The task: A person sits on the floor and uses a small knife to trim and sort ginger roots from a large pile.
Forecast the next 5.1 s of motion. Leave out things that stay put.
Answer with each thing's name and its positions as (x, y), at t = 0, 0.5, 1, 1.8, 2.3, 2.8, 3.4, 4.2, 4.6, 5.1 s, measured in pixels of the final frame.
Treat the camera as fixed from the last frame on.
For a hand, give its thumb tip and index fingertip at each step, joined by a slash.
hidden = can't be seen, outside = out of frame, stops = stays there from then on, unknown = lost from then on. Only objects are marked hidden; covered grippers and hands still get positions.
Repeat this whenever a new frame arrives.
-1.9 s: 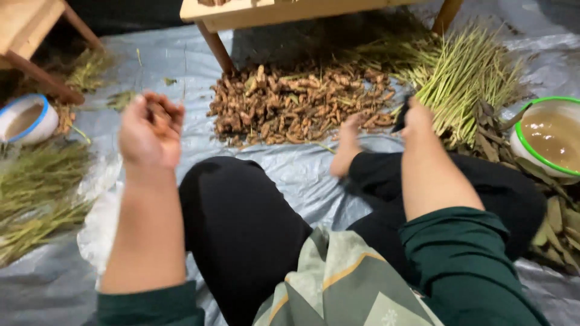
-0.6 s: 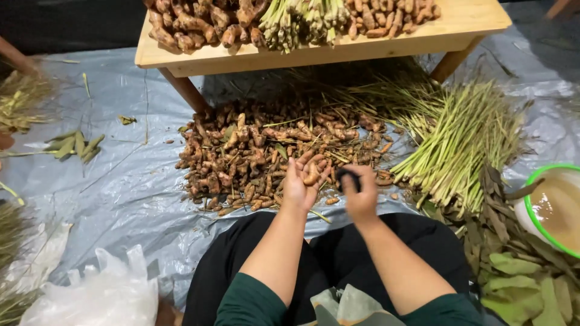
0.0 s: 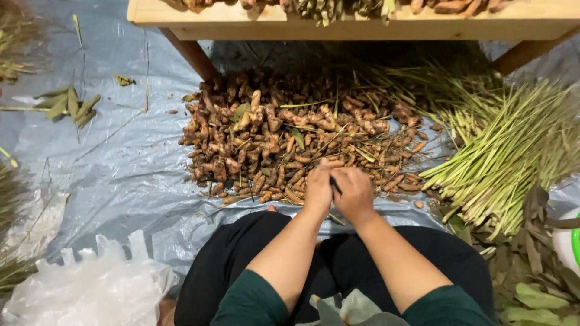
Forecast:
small black cloth: (334, 185) (334, 181) (358, 175) (327, 182) (334, 189) (371, 177) (361, 176) (347, 189) (350, 186) (348, 182)
handful of small orange-brown roots: (332, 165) (332, 173) (332, 181) (338, 166) (337, 172) (336, 178) (337, 181) (338, 178) (333, 181) (332, 180)
left hand: (324, 160)/(342, 162) (321, 167)/(332, 174) (329, 162)/(331, 165) (315, 161)/(346, 158) (321, 171)/(335, 173) (347, 178)/(344, 166) (350, 187)/(344, 173) (342, 185)/(337, 170) (340, 185)/(339, 174) (329, 180)/(332, 173)
right hand: (331, 178)/(328, 171) (331, 177)/(328, 171) (365, 161)/(366, 152) (326, 187)/(322, 172) (325, 197)/(334, 182) (366, 172)/(369, 167) (355, 170)/(358, 170) (340, 185)/(343, 186) (339, 180)/(344, 175) (356, 178)/(345, 176)

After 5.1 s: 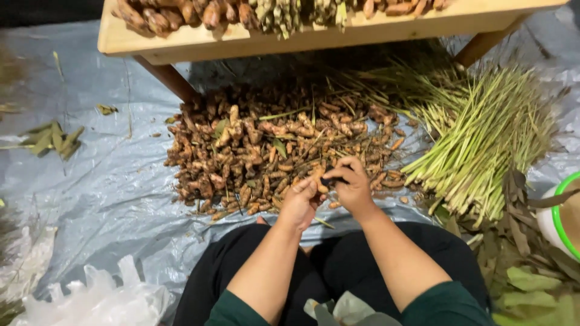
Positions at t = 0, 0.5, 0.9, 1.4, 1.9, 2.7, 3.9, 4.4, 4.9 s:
small black cloth: (330, 181) (326, 181) (335, 171) (341, 180) (414, 15) (357, 189) (335, 171) (329, 176) (324, 188)
handful of small orange-brown roots: (316, 182) (317, 190) (325, 186) (316, 177) outside hidden hidden hidden hidden
slim orange root: hidden hidden hidden hidden hidden hidden (284, 166) (320, 186) hidden
left hand: (313, 182)/(316, 175) (321, 185)/(325, 180) (327, 185)/(331, 182) (320, 181)/(318, 173) (315, 169)/(321, 175) (235, 162)/(239, 164) (297, 172)/(289, 151) (328, 196)/(319, 170) (327, 198)/(322, 169)
right hand: (337, 176)/(325, 175) (321, 183)/(313, 166) (331, 168)/(324, 173) (328, 179)/(323, 174) outside (359, 167)/(355, 165) (334, 159)/(335, 155) (320, 176)/(320, 168) (318, 187)/(315, 182)

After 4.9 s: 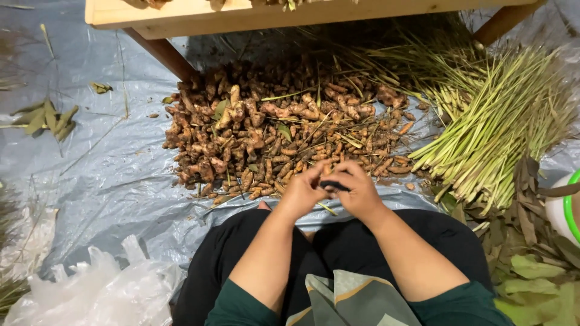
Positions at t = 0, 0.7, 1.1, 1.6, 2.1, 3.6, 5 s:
small black cloth: (333, 185) (335, 179) (338, 174) (353, 170) (332, 181) (353, 158) (339, 178)
slim orange root: hidden hidden (334, 182) (324, 171) hidden (326, 169) (321, 165)
left hand: (334, 194)/(331, 163) (343, 195)/(335, 162) (342, 192)/(334, 164) (335, 189)/(321, 156) (334, 191)/(329, 166) (333, 179)/(325, 154) (327, 179)/(318, 154)
right hand: (325, 183)/(323, 178) (342, 173)/(329, 170) (341, 166)/(331, 164) (372, 151)/(363, 148) (325, 182)/(328, 176) (352, 155)/(353, 153) (330, 176)/(331, 174)

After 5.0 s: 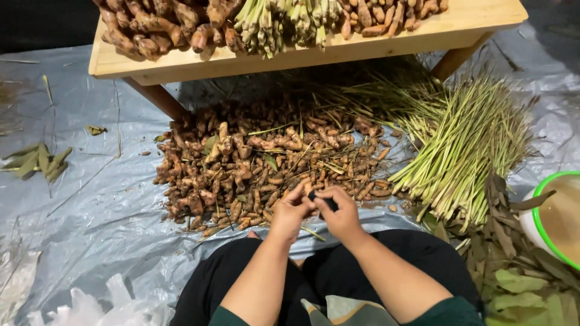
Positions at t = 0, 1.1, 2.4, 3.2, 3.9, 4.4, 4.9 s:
small black cloth: (324, 201) (329, 192) (314, 190) (316, 192) (328, 197) (320, 199) (329, 194)
slim orange root: (307, 190) (316, 203) hidden hidden (316, 195) (305, 188) (312, 193)
left hand: (314, 204)/(304, 181) (319, 206)/(315, 190) (313, 199)/(308, 186) (315, 207)/(313, 192) (318, 202)/(311, 184) (313, 199)/(303, 182) (313, 197)/(305, 180)
right hand: (316, 199)/(317, 198) (321, 185)/(322, 183) (315, 194)/(309, 180) (313, 192)/(307, 182) (330, 179)/(318, 172) (316, 195)/(308, 183) (332, 175)/(319, 170)

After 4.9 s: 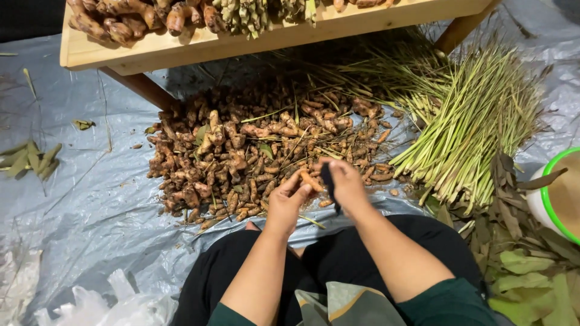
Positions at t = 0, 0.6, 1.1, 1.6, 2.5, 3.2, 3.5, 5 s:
small black cloth: (328, 182) (324, 178) (328, 178) (327, 189) (342, 178) (343, 145) (357, 192) (294, 240)
slim orange root: (311, 181) (310, 183) (313, 184) (309, 189) (323, 157) hidden hidden hidden
left hand: (312, 185)/(304, 168) (312, 192)/(305, 175) (315, 194)/(311, 178) (316, 197)/(311, 182) (303, 177)/(302, 169) (314, 173)/(318, 175) (312, 171)/(307, 163) (206, 244)/(204, 238)
right hand: (330, 162)/(317, 157) (328, 162)/(315, 159) (328, 163)/(319, 160) (314, 179)/(309, 173) (333, 164)/(329, 160) (346, 121)/(338, 119) (358, 173)/(352, 173) (290, 245)/(287, 244)

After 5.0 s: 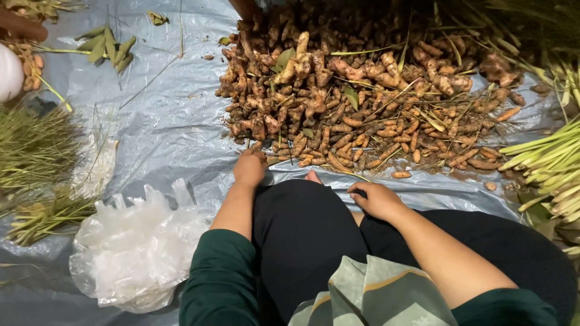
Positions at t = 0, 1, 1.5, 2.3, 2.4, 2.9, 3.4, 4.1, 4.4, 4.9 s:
small black cloth: (359, 193) (355, 186) (357, 183) (361, 173) (369, 165) (458, 132) (400, 135) (361, 136) (393, 129) (491, 167)
bunch of small brown roots: (260, 156) (272, 139) (280, 129) (297, 132) (307, 132) (323, 123) (306, 115) (318, 122) (333, 122) (373, 141)
long curved tan root: (338, 163) (338, 163) (338, 163) (337, 146) (347, 132) (338, 125) (319, 112) (348, 121) (361, 125) (384, 133)
short orange-brown root: hidden hidden hidden hidden hidden hidden (350, 121) (350, 121) (372, 117) hidden
left hand: (267, 165)/(266, 159) (297, 152)/(298, 138) (283, 129)/(281, 123) (306, 128)/(306, 136) (317, 130)/(313, 136) (329, 121)/(318, 119) (287, 100)/(297, 87) (306, 94)/(309, 99) (335, 105)/(331, 107) (378, 135)/(382, 124)
right hand: (354, 197)/(349, 193) (350, 191)/(346, 176) (354, 186)/(353, 172) (349, 156)/(350, 152) (362, 145)/(361, 142) (461, 108)/(466, 110) (393, 139)/(394, 131) (356, 130)/(355, 115) (375, 127)/(378, 117) (495, 134)/(491, 134)

